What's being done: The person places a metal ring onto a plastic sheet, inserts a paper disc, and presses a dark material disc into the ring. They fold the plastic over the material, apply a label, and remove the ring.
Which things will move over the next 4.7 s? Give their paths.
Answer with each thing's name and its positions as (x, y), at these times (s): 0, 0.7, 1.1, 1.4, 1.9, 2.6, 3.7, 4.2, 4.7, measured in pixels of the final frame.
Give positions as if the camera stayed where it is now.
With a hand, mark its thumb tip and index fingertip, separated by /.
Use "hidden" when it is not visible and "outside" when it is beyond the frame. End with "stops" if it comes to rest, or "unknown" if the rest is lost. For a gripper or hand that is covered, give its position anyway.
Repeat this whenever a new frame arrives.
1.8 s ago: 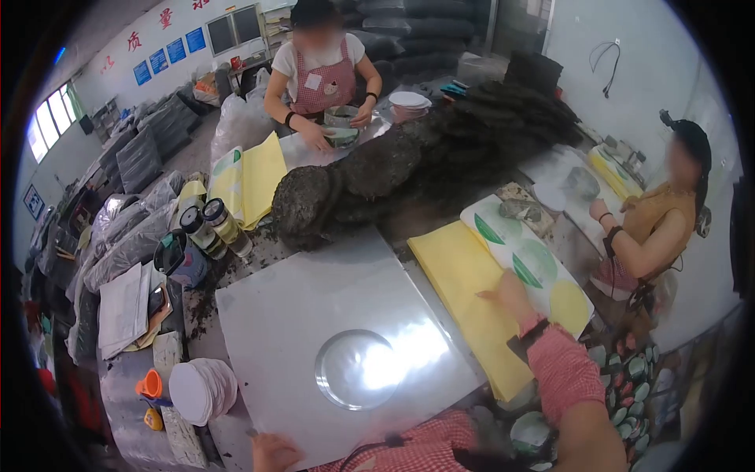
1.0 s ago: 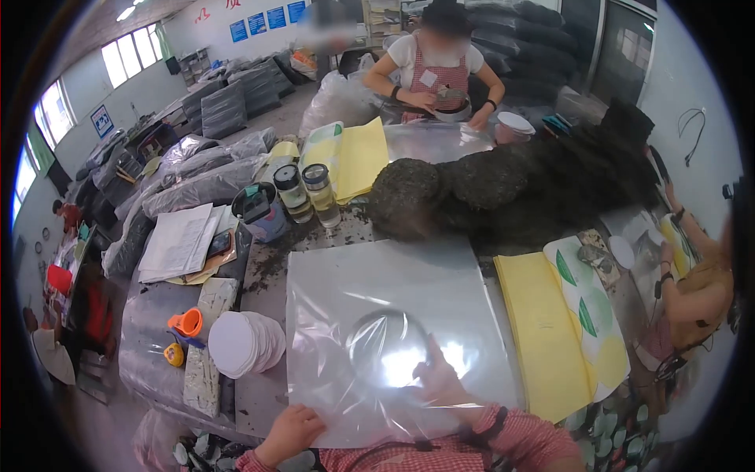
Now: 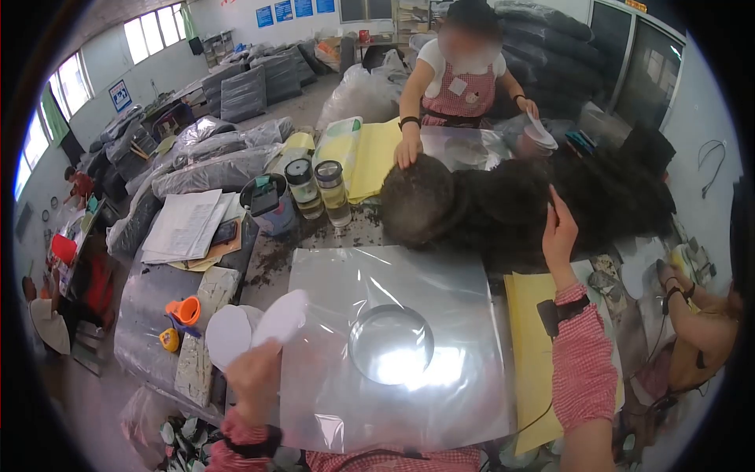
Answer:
clear plastic sheet: (392, 345) (392, 345) (392, 345) (392, 345) (390, 349) (406, 339) (399, 355) stops
dark material disc: (517, 194) (392, 341) (391, 343) (398, 354) stops
round green label: (598, 342) (598, 342) (598, 342) (598, 342) (598, 342) (598, 342) (598, 342) (599, 341) (476, 353)
left hand: (283, 356)/(283, 351) (386, 368)/(377, 312) (383, 371)/(378, 319) (314, 364)/(301, 348) (384, 386)/(376, 360) (406, 363)/(401, 330) (411, 381)/(403, 341) (399, 366)/(406, 340) (414, 372)/(404, 339)
right hand: (549, 207)/(549, 189) (400, 354)/(405, 314) (396, 347)/(400, 327) (465, 374)/(482, 352) (431, 392)/(458, 348) (426, 343)/(428, 324) (401, 362)/(402, 353) (584, 357)/(589, 354) (467, 373)/(488, 342)

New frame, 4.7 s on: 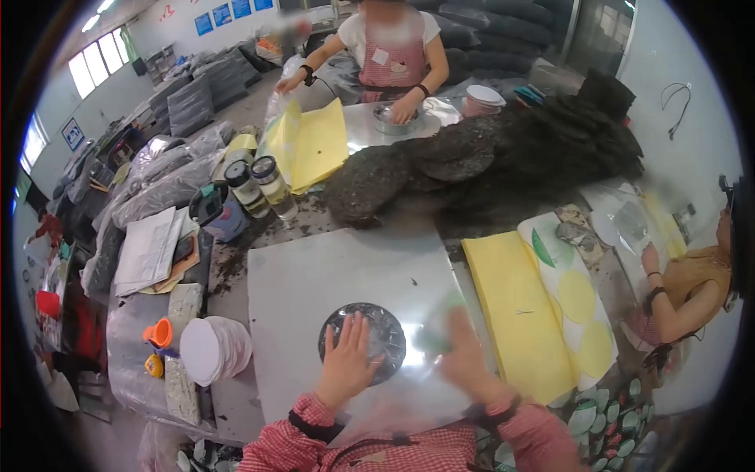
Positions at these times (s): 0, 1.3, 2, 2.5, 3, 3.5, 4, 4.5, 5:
metal ring: (362, 343) (341, 395) (322, 446) (363, 333) stops
clear plastic sheet: hidden (345, 338) (359, 340) (360, 330) stops
dark material disc: (458, 155) (458, 155) (458, 155) (458, 155) (454, 158) (361, 321) (360, 325) (363, 322) (365, 334)
left hand: (379, 355)/(363, 323) (316, 414)/(302, 393) (285, 413)/(289, 409) (226, 373)/(216, 362) (218, 365)/(211, 354) (345, 386)/(343, 377) (321, 327)/(298, 310) (358, 358)/(336, 306) (285, 336)/(270, 323)
right hand: (436, 348)/(451, 313) (311, 413)/(294, 391) (368, 450)/(371, 436) (499, 314)/(500, 304) (484, 160)/(483, 167) (402, 322)/(407, 317) (403, 323)/(409, 300) (371, 326)/(366, 292) (408, 306)/(419, 285)

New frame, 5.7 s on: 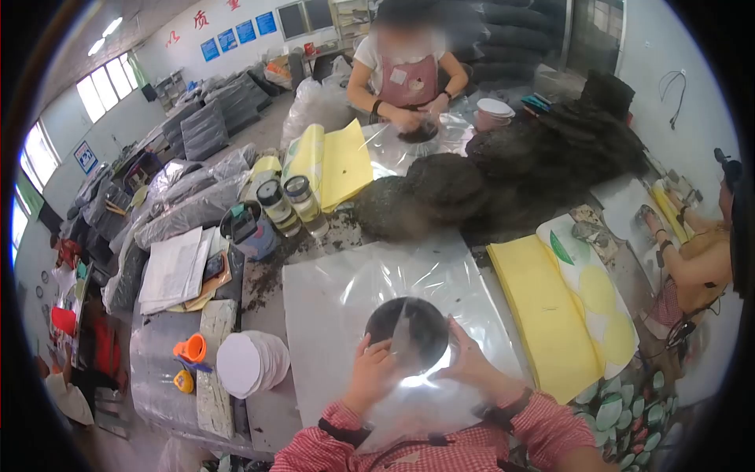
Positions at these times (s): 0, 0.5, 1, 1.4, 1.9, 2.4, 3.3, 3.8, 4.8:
clear plastic sheet: (401, 336) (406, 319) (410, 339) (407, 340) (404, 342) (404, 342) (404, 342) (404, 342) hidden
round green label: (570, 243) (570, 243) (570, 243) (570, 243) (570, 243) (570, 243) (564, 240) (571, 242) (407, 338)
left hand: (406, 371)/(398, 359) (403, 347)/(379, 314) (413, 355)/(401, 337) (433, 363)/(410, 323) (423, 351)/(413, 325) (423, 352)/(411, 325) (425, 352)/(414, 325) (426, 353)/(415, 326) (430, 357)/(417, 330)
right hand: (433, 369)/(447, 321) (408, 346)/(401, 333) (412, 338)/(403, 326) (418, 351)/(415, 335) (509, 274)/(508, 269) (553, 257)/(555, 252) (546, 265)/(562, 252) (553, 260)/(555, 254) (422, 374)/(422, 327)

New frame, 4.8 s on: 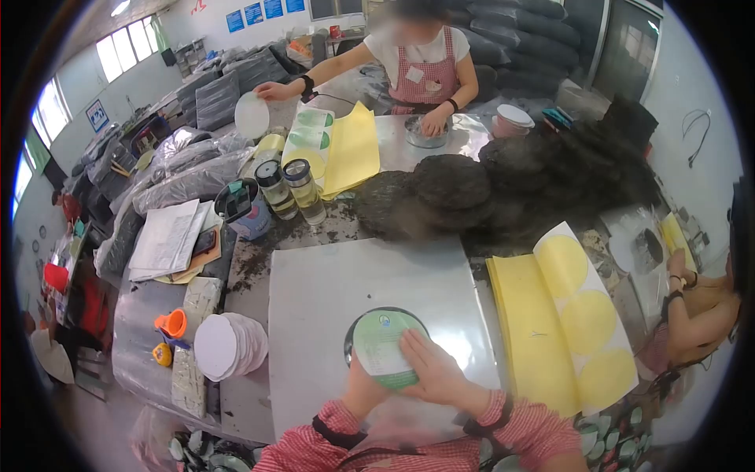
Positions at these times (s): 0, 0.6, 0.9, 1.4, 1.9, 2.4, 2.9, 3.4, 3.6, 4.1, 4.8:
metal ring: (387, 345) (387, 345) (438, 377) (358, 396) (330, 453) (385, 343) stops
dark material disc: (452, 184) (452, 184) (452, 184) (452, 184) (452, 184) (452, 184) (450, 182) (374, 330) (371, 329) (376, 334) (390, 346)
left hand: (410, 369)/(401, 339) (343, 366)/(340, 349) (397, 390)/(399, 361) (315, 427)/(310, 417) (293, 420)/(291, 417) (245, 384)/(237, 372) (249, 371)/(246, 362) (357, 391)/(358, 374) (369, 353)/(352, 306) (367, 355)/(362, 321) (337, 383)/(320, 362)
right hand: (399, 386)/(406, 338) (367, 371)/(355, 339) (377, 372)/(374, 330) (357, 409)/(351, 385) (373, 460)/(369, 438) (501, 344)/(495, 340) (467, 200)/(457, 183) (401, 377)/(390, 349) (389, 361)/(383, 306) (386, 350)/(386, 320) (456, 363)/(474, 331)

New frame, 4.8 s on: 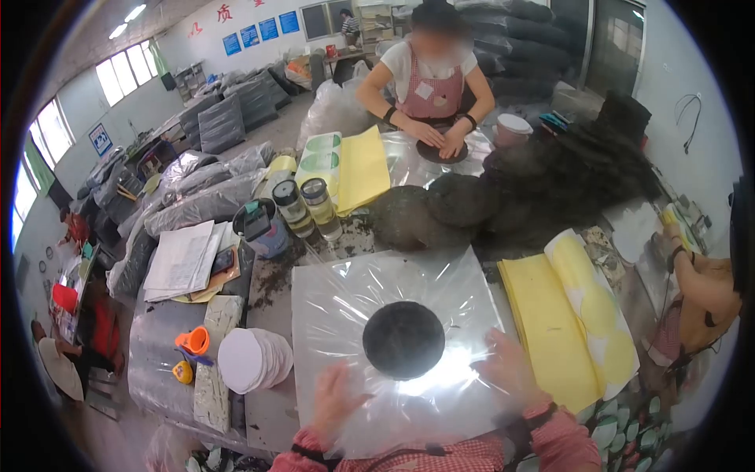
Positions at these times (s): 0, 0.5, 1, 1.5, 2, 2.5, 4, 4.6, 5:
clear plastic sheet: (399, 345) (403, 325) (416, 332) (415, 353) stops
round green label: hidden hidden hidden hidden hidden hidden (619, 367) (619, 380) (648, 398)
yellow and white label backing sheet: (593, 309) (593, 309) (593, 309) (593, 309) (587, 294) (574, 300) hidden hidden hidden
left hand: (365, 388)/(348, 369) (403, 358)/(389, 342) (423, 359)/(396, 327) (416, 365)/(417, 342) (436, 373)/(426, 336) unknown
right hand: (477, 362)/(491, 330) (410, 338)/(405, 318) (447, 314)/(438, 304) (424, 357)/(422, 349) (598, 297)/(610, 303) (596, 302)/(605, 303) (616, 346)/(619, 348) (633, 360)/(628, 366) (653, 407)/(662, 400)

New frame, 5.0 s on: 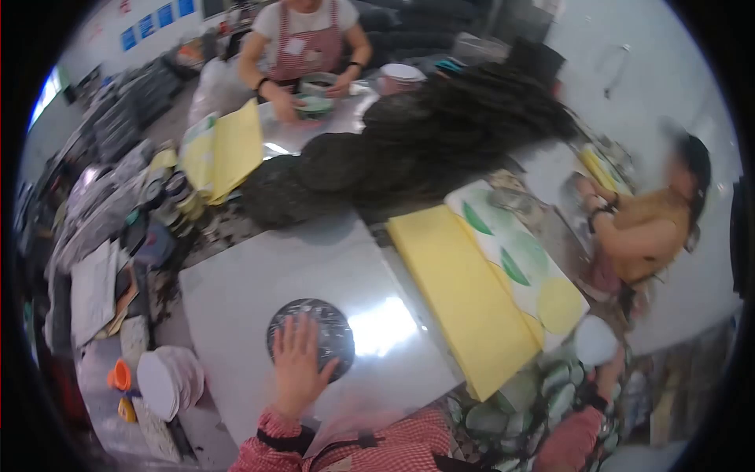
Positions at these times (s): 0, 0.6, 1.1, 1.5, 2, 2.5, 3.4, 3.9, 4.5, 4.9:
metal ring: (310, 340) (310, 340) (309, 340) (324, 377) (280, 411) (300, 440) (276, 331) stops
clear plastic sheet: hidden hidden hidden hidden (256, 354) (289, 344) (292, 335) stops
white paper disc: (157, 383) (157, 383) (157, 383) (157, 383) (157, 383) (157, 383) (159, 384) (185, 342) hidden hidden
dark material disc: (310, 340) (310, 340) (310, 340) (289, 346) hidden hidden hidden hidden hidden hidden
dark material disc: hidden hidden hidden hidden hidden hidden hidden (309, 178) (274, 327) (295, 334)
round green label: (596, 341) (307, 342) (305, 341) (285, 347) hidden hidden hidden hidden hidden hidden
left hand: (333, 359)/(312, 322) (336, 364)/(319, 329) (273, 366)/(258, 348) (311, 402)/(289, 376) (270, 440)/(261, 433) (271, 454)/(267, 447) (184, 402)/(171, 392) (205, 385)/(204, 377) (289, 360)/(249, 302) (294, 360)/(271, 308)
right hand: (605, 350)/(613, 341) (326, 389)/(314, 338) (296, 377)/(271, 345) (297, 357)/(292, 313) (311, 410)/(291, 386) (356, 449)/(353, 435) (395, 390)/(380, 381) (347, 194)/(355, 205) (305, 350)/(280, 279) (302, 327)/(296, 311)

